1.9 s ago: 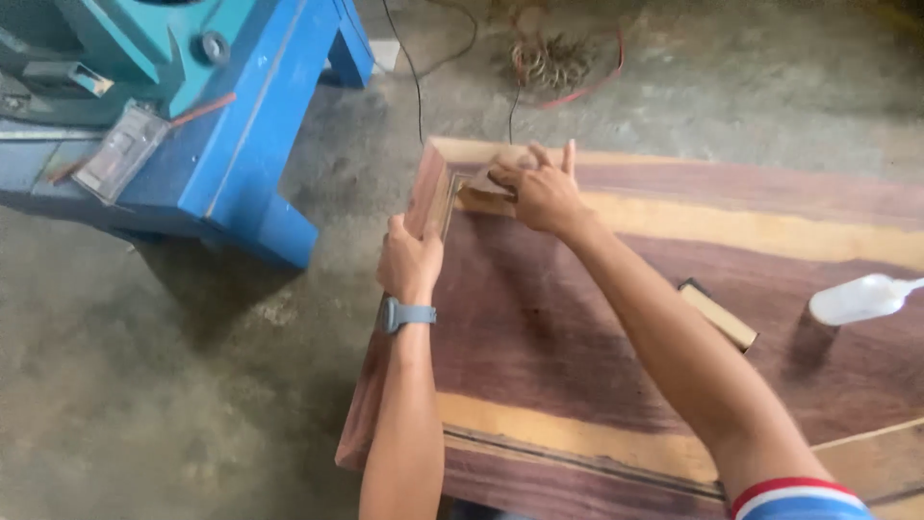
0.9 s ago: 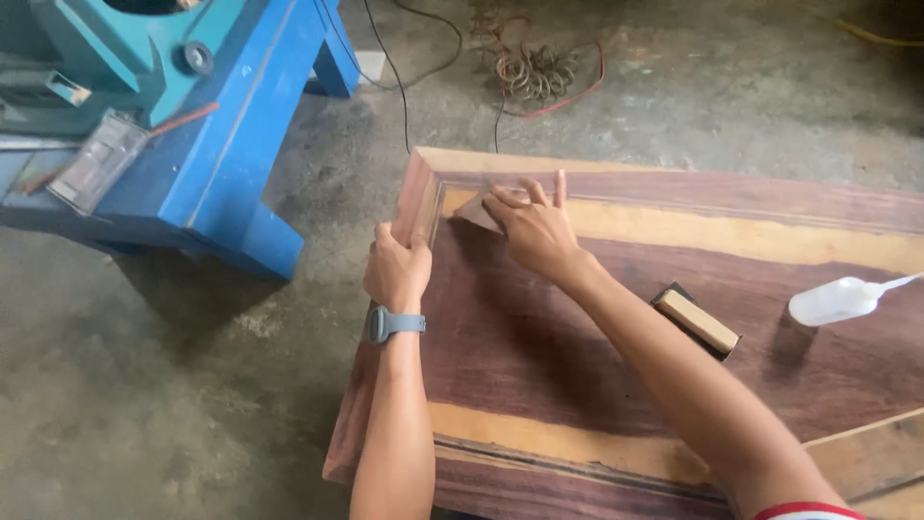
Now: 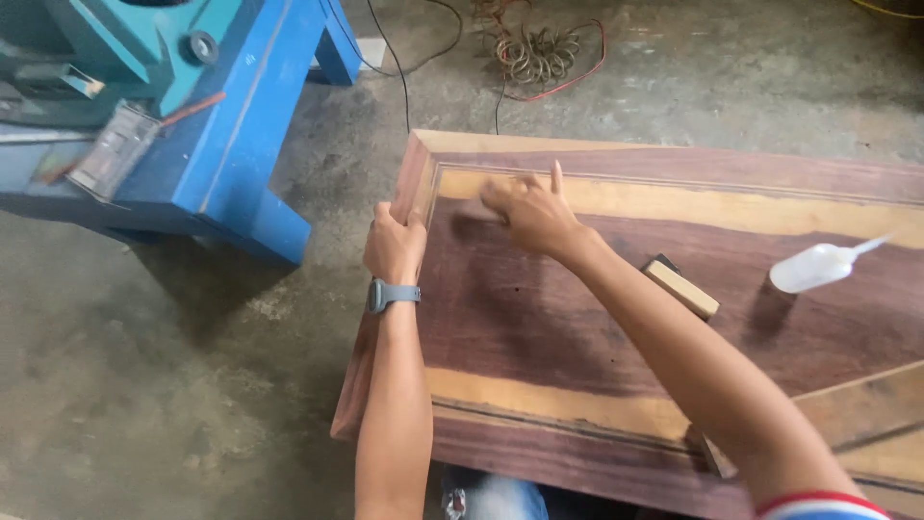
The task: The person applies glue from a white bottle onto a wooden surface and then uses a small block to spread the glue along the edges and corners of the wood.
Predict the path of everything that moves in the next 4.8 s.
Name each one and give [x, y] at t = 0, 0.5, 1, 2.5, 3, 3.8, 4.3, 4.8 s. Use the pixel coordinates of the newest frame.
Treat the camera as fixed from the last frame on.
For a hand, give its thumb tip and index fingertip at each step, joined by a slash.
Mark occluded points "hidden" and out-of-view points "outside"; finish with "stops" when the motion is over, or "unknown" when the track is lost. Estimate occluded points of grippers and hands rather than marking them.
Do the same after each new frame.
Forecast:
folded brown sandpaper: [494, 207] [566, 344] hidden [446, 175] [446, 175] [444, 173] hidden hidden
left hand: [414, 212]/[392, 209] [576, 306]/[572, 290] [485, 220]/[495, 209] [460, 203]/[473, 172] [465, 200]/[478, 169] [462, 201]/[474, 168] [455, 196]/[466, 167] [455, 179]/[460, 157]
right hand: [501, 221]/[486, 197] [561, 337]/[561, 332] [672, 322]/[670, 304] [692, 421]/[673, 413] [698, 429]/[675, 417] [705, 427]/[686, 418] [701, 430]/[677, 415] [695, 425]/[672, 411]

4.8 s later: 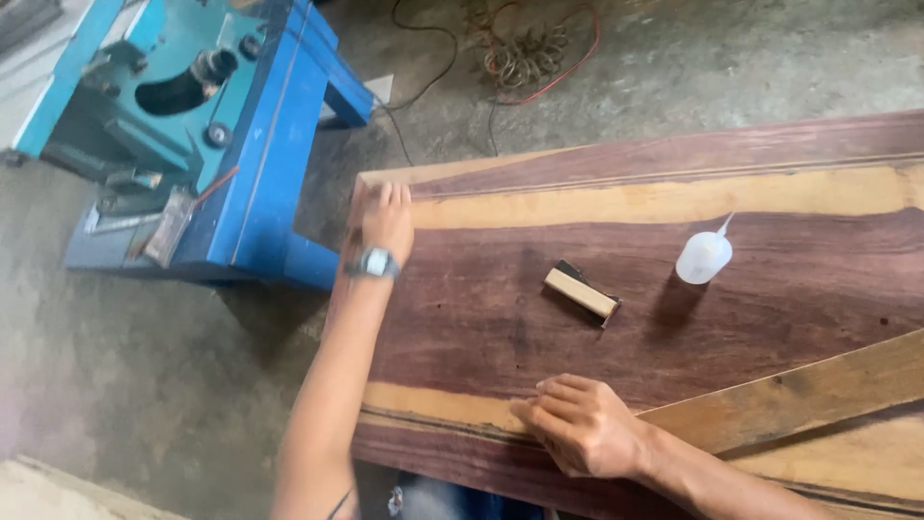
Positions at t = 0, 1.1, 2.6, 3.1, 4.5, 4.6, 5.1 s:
folded brown sandpaper: hidden hidden [389, 214] [399, 206] [386, 211] [388, 216] [475, 258]
left hand: [399, 208]/[402, 187] [398, 219]/[398, 190] [405, 236]/[415, 202] [426, 228]/[433, 194] [407, 230]/[411, 199] [411, 239]/[414, 206] [451, 279]/[426, 241]
right hand: [528, 422]/[514, 409] [530, 415]/[521, 408] [540, 414]/[520, 405] [565, 325]/[549, 266] [671, 288]/[726, 205] [671, 291]/[727, 204] [614, 311]/[601, 347]

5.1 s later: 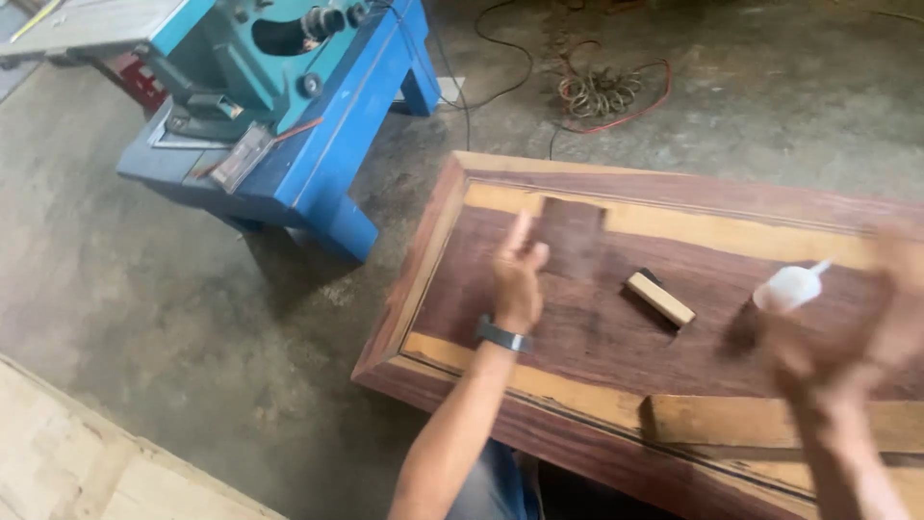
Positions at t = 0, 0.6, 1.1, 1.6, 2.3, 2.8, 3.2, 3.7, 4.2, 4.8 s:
folded brown sandpaper: [569, 238] [524, 229] [487, 207] [479, 184] [492, 174] [502, 165] [508, 165] [510, 183] [496, 175] [545, 271]
left hand: [545, 251]/[523, 213] [445, 210]/[426, 200] [431, 208]/[434, 227] [431, 211]/[439, 225] [441, 209]/[442, 217] [470, 165]/[446, 165] [469, 198]/[441, 158] [482, 180]/[446, 149] [441, 165]/[445, 170] [499, 188]/[516, 166]
right hand: [739, 290]/[719, 320] [525, 237]/[513, 222] [491, 232]/[472, 201] [479, 201]/[467, 188] [492, 186]/[477, 170] [507, 179]/[509, 152] [512, 184]/[516, 153] [501, 205]/[502, 180] [482, 198]/[478, 176] [518, 317]/[515, 268]

